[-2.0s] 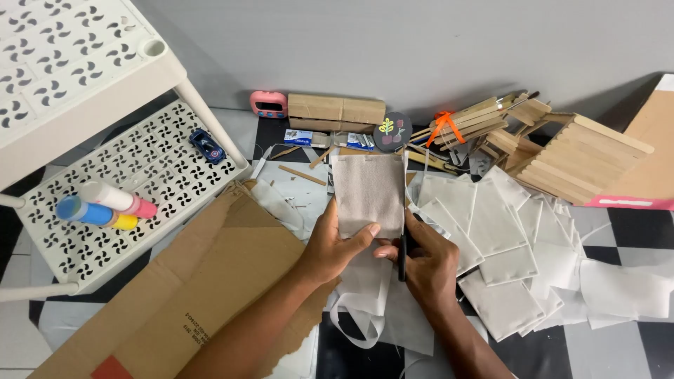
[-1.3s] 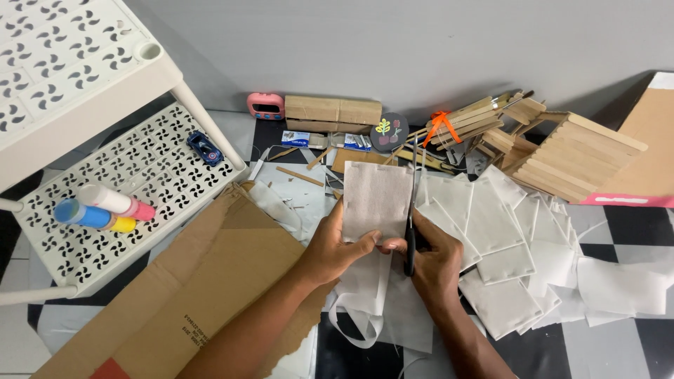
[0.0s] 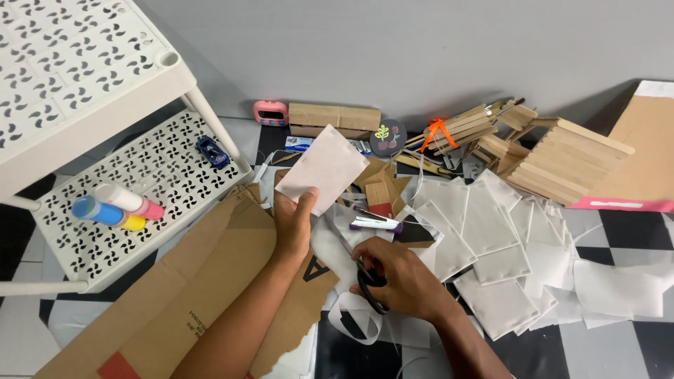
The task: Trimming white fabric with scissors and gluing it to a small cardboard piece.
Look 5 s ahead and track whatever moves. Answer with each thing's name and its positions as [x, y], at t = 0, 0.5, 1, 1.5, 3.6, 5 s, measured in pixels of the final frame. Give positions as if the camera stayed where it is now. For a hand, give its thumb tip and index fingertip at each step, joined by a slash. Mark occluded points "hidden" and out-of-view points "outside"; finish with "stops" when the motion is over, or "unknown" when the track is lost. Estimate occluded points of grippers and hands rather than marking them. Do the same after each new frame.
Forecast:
black-handled scissors: [364, 278] [359, 284] [359, 284] [369, 292] [375, 310] [375, 310]
small fabric-covered cardboard piece: [322, 171] [366, 210] [385, 210] [452, 190] hidden [418, 243]
white fabric sheet with strap: [353, 263] [353, 263] [353, 263] [353, 263] [503, 273] [328, 256]
left hand: [311, 193]/[306, 178] [342, 210]/[349, 182] [366, 200]/[369, 166] [372, 323]/[394, 296] [369, 289]/[348, 222] [278, 271]/[252, 231]
right hand: [356, 292]/[355, 262] [393, 232]/[402, 208] [429, 224]/[426, 215] [471, 236]/[496, 200] [646, 276]/[629, 261] [454, 256]/[446, 264]

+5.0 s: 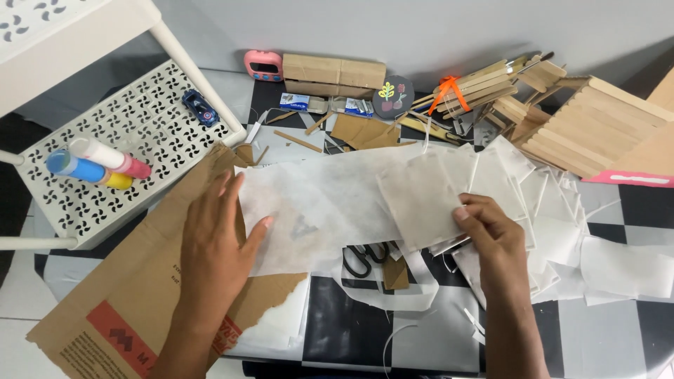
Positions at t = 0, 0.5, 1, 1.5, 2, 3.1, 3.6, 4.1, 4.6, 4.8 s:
small fabric-covered cardboard piece: [422, 201] [397, 220] [533, 230] [408, 289] [381, 271] [478, 181] [357, 242] [344, 247] stops
white fabric sheet with strap: [326, 211] [323, 223] [341, 143] [298, 240] [316, 245] [396, 231] [411, 223] [409, 225] stops
left hand: [271, 221]/[243, 177] [378, 171]/[394, 132] [290, 83]/[296, 73] [230, 271]/[237, 267] [216, 264]/[234, 227] [314, 231]/[317, 217] [315, 242]/[315, 224] [315, 247]/[316, 225] [320, 251]/[313, 227] [319, 253]/[314, 227]
right hand: [461, 215]/[451, 224] [428, 221]/[426, 225] [540, 245]/[517, 229] [437, 272]/[424, 280] [415, 264]/[410, 265] [511, 210]/[510, 203] [384, 269]/[390, 241] [369, 273]/[375, 244] [363, 277]/[374, 247] [363, 278]/[373, 252]

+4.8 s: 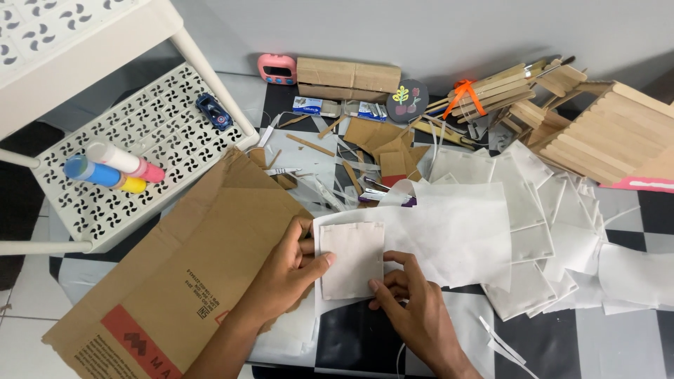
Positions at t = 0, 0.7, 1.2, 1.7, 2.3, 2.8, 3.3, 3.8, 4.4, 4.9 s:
small fabric-covered cardboard piece: [352, 260] [366, 234] [355, 228] [366, 238] [352, 245] stops
white fabric sheet with strap: [417, 237] [420, 207] [425, 204] [423, 209] [430, 230] [429, 235] [426, 232] [428, 232] [427, 232] [421, 234]
left hand: [328, 262]/[323, 235] [341, 238]/[341, 202] [341, 243]/[338, 213] [341, 254]/[335, 217] [340, 248]/[350, 234] [336, 247]/[346, 237] stops
right hand: [372, 286]/[382, 260] [385, 269]/[399, 248] [349, 283]/[353, 258] [401, 275]/[393, 256] [383, 278]/[395, 244] [381, 278]/[396, 242] [381, 274]/[396, 242] [381, 275]/[399, 240] stops

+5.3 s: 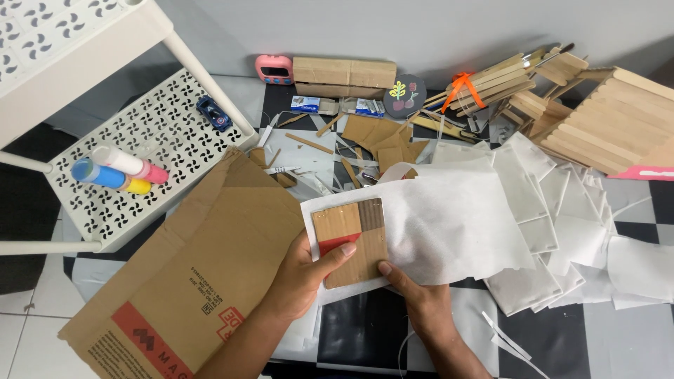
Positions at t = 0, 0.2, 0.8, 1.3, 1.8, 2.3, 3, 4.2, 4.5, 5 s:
black-handled scissors: hidden hidden hidden [384, 253] [379, 258] [418, 290] [409, 304] [416, 302] [411, 305] [407, 300]
small fabric-covered cardboard piece: [351, 242] [348, 241] [340, 242] [316, 241] [310, 241] [306, 231] [308, 231] [313, 244] stops
white fabric sheet with strap: [423, 227] [421, 224] [389, 193] [348, 182] [344, 180] [360, 194] [360, 206] [375, 217] stops
left hand: [345, 253]/[350, 233] [341, 249]/[346, 226] [334, 252]/[325, 226] [310, 253]/[298, 230] [302, 252]/[291, 228] [301, 247]/[292, 212] [301, 245]/[297, 204] [306, 257]/[305, 222] stops
right hand: [385, 270]/[405, 235] [387, 268]/[403, 239] [390, 261]/[395, 237] [391, 269]/[404, 252] [372, 270]/[377, 233] [421, 326]/[409, 285] [430, 348]/[395, 305] [445, 353]/[388, 301] [442, 361]/[385, 304] [432, 354]/[386, 303]

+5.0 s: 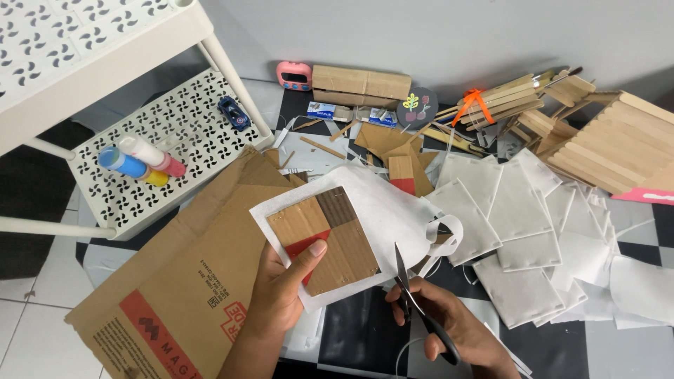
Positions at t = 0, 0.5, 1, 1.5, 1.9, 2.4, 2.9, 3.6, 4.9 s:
right hand: [435, 351]/[389, 303] [441, 350]/[390, 302] [434, 348]/[396, 301] [454, 358]/[394, 301] [459, 365]/[391, 301] [455, 361]/[393, 303] [449, 355]/[393, 303] [448, 358]/[392, 307] [438, 361]/[389, 305]

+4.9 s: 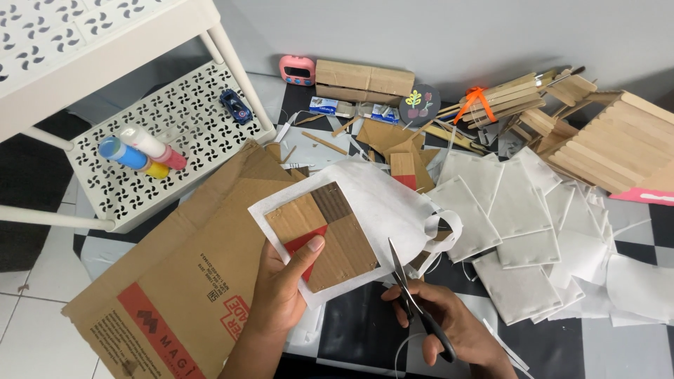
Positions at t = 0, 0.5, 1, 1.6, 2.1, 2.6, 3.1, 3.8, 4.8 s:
black-handled scissors: [408, 295] [407, 288] [407, 288] [411, 287] [414, 287] [412, 288] [412, 284] [417, 281] [415, 276]
right hand: [436, 358]/[386, 303] [427, 343]/[388, 296] [430, 346]/[388, 297] [438, 344]/[391, 297] [445, 345]/[395, 297] [440, 345]/[392, 298] [437, 340]/[397, 294] [425, 332]/[402, 292] [431, 328]/[401, 286]

